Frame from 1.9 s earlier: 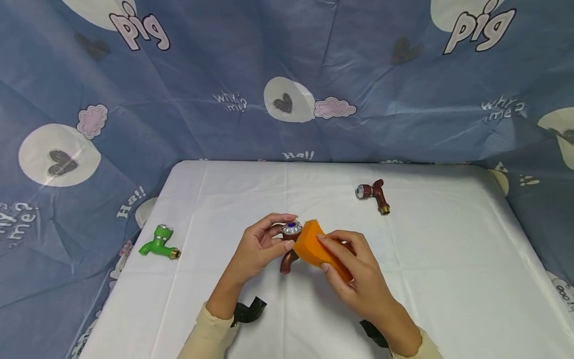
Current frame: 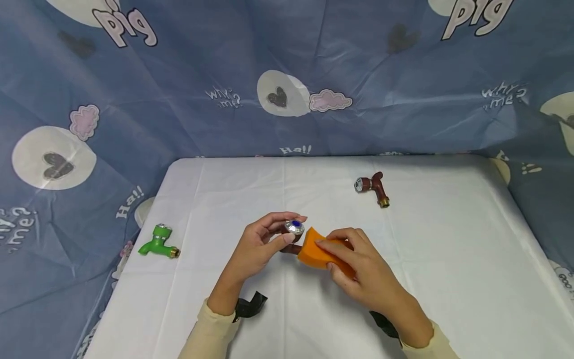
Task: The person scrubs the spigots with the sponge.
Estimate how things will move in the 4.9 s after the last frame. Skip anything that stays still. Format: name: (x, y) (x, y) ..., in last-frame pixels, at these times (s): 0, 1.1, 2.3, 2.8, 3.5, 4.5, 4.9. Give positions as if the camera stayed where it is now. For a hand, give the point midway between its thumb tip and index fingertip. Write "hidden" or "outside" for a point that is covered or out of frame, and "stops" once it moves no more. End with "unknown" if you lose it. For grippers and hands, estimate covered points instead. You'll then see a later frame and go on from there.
orange sponge: (322, 253) (341, 266) (357, 272) (349, 269) (347, 271) (343, 269) (339, 269)
brown spigot: (292, 238) (314, 219) (337, 189) stops
green spigot: (159, 244) (159, 244) (159, 244) (159, 244) (167, 241) (189, 227) (232, 224)
left hand: (290, 228) (309, 197) (333, 172) (220, 205) (169, 237) (190, 219) (228, 220)
right hand: (320, 254) (336, 266) (350, 271) (345, 269) (341, 271) (338, 269) (335, 268)

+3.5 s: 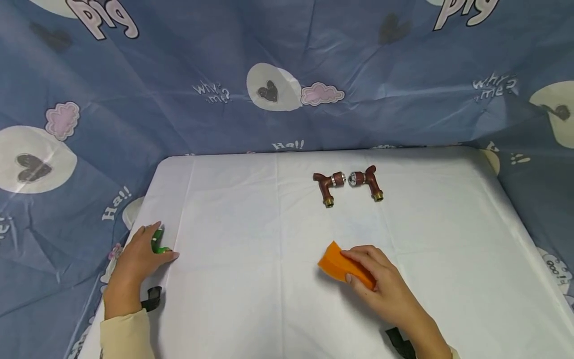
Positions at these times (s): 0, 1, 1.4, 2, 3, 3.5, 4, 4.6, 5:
orange sponge: (343, 266) (339, 265) (336, 264) (293, 254) (308, 247) (306, 249) (276, 255) (303, 244) (314, 242)
green spigot: (158, 242) (180, 228) (226, 224) (269, 235) (273, 234) (270, 231) (278, 225) (275, 225) (273, 222)
left hand: (160, 238) (181, 219) (221, 219) (254, 220) (256, 216) (252, 213) stops
right hand: (338, 267) (335, 265) (332, 264) (292, 257) (307, 253) (304, 251) (278, 259) (303, 251) (313, 248)

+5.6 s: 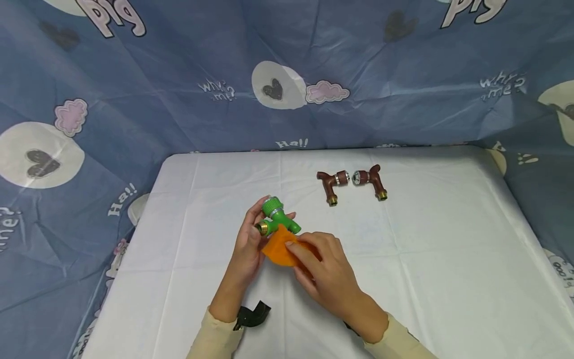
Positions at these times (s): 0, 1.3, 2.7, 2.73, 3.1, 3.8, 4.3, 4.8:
orange sponge: (283, 249) (301, 233) (313, 242) (315, 241) (314, 235) (310, 241) (315, 250) (303, 239)
green spigot: (278, 219) (279, 237) (274, 234) (274, 234) (285, 241) (284, 242) (284, 238) (293, 253)
left hand: (258, 210) (266, 220) (255, 214) (255, 214) (266, 225) (268, 228) (271, 225) (291, 238)
right hand: (285, 254) (301, 241) (310, 248) (311, 248) (310, 243) (306, 247) (311, 252) (304, 247)

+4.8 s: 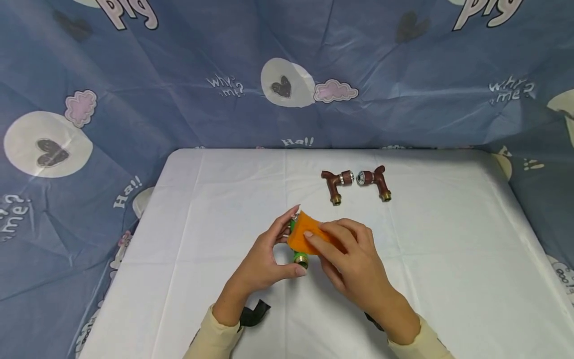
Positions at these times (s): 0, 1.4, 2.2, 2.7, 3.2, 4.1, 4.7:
orange sponge: (309, 236) (316, 241) (334, 227) (323, 226) (318, 228) (321, 236) (303, 236)
green spigot: (298, 249) (297, 237) (297, 233) (296, 230) (292, 223) (286, 222) (279, 219)
left hand: (296, 235) (293, 232) (280, 219) (273, 214) (281, 215) (271, 204) (278, 205)
right hand: (309, 244) (311, 245) (327, 229) (316, 228) (313, 233) (317, 237) (304, 241)

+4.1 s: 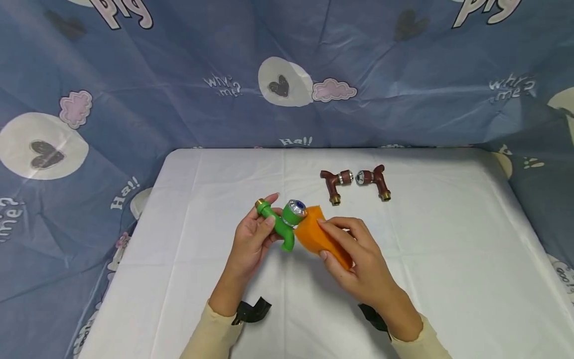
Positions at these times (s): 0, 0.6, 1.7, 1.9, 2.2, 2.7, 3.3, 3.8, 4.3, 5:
orange sponge: (319, 237) (302, 237) (322, 238) (301, 236) (297, 238) (318, 237) (312, 243) (313, 247) (338, 238) (309, 249)
green spigot: (284, 222) (278, 219) (281, 218) (282, 217) (286, 221) (290, 233) (291, 241) (291, 248) (290, 246) (288, 252)
left hand: (269, 204) (276, 206) (266, 202) (271, 206) (275, 209) (275, 215) (281, 223) (284, 228) (281, 225) (282, 234)
right hand: (315, 238) (303, 243) (318, 244) (304, 243) (298, 243) (317, 244) (315, 245) (314, 249) (335, 243) (309, 252)

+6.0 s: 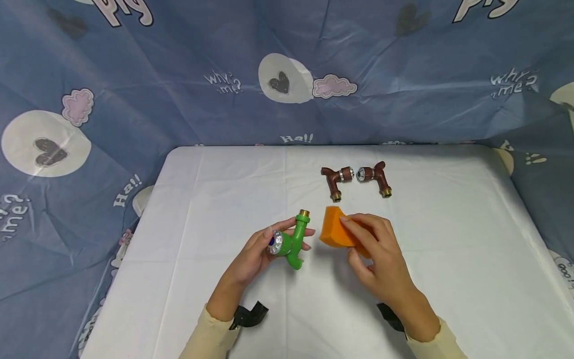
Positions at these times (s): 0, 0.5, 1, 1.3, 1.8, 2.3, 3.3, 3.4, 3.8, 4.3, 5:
orange sponge: (341, 230) (308, 254) (326, 254) (331, 246) (315, 245) (328, 238) (338, 226) (340, 226) (330, 240) (324, 243) (329, 240)
left hand: (283, 223) (279, 217) (275, 212) (276, 213) (289, 225) (289, 230) (287, 237) (288, 237) (289, 229) (290, 233) (274, 223)
right hand: (341, 235) (309, 257) (325, 258) (331, 252) (317, 250) (327, 244) (340, 235) (343, 235) (336, 245) stops

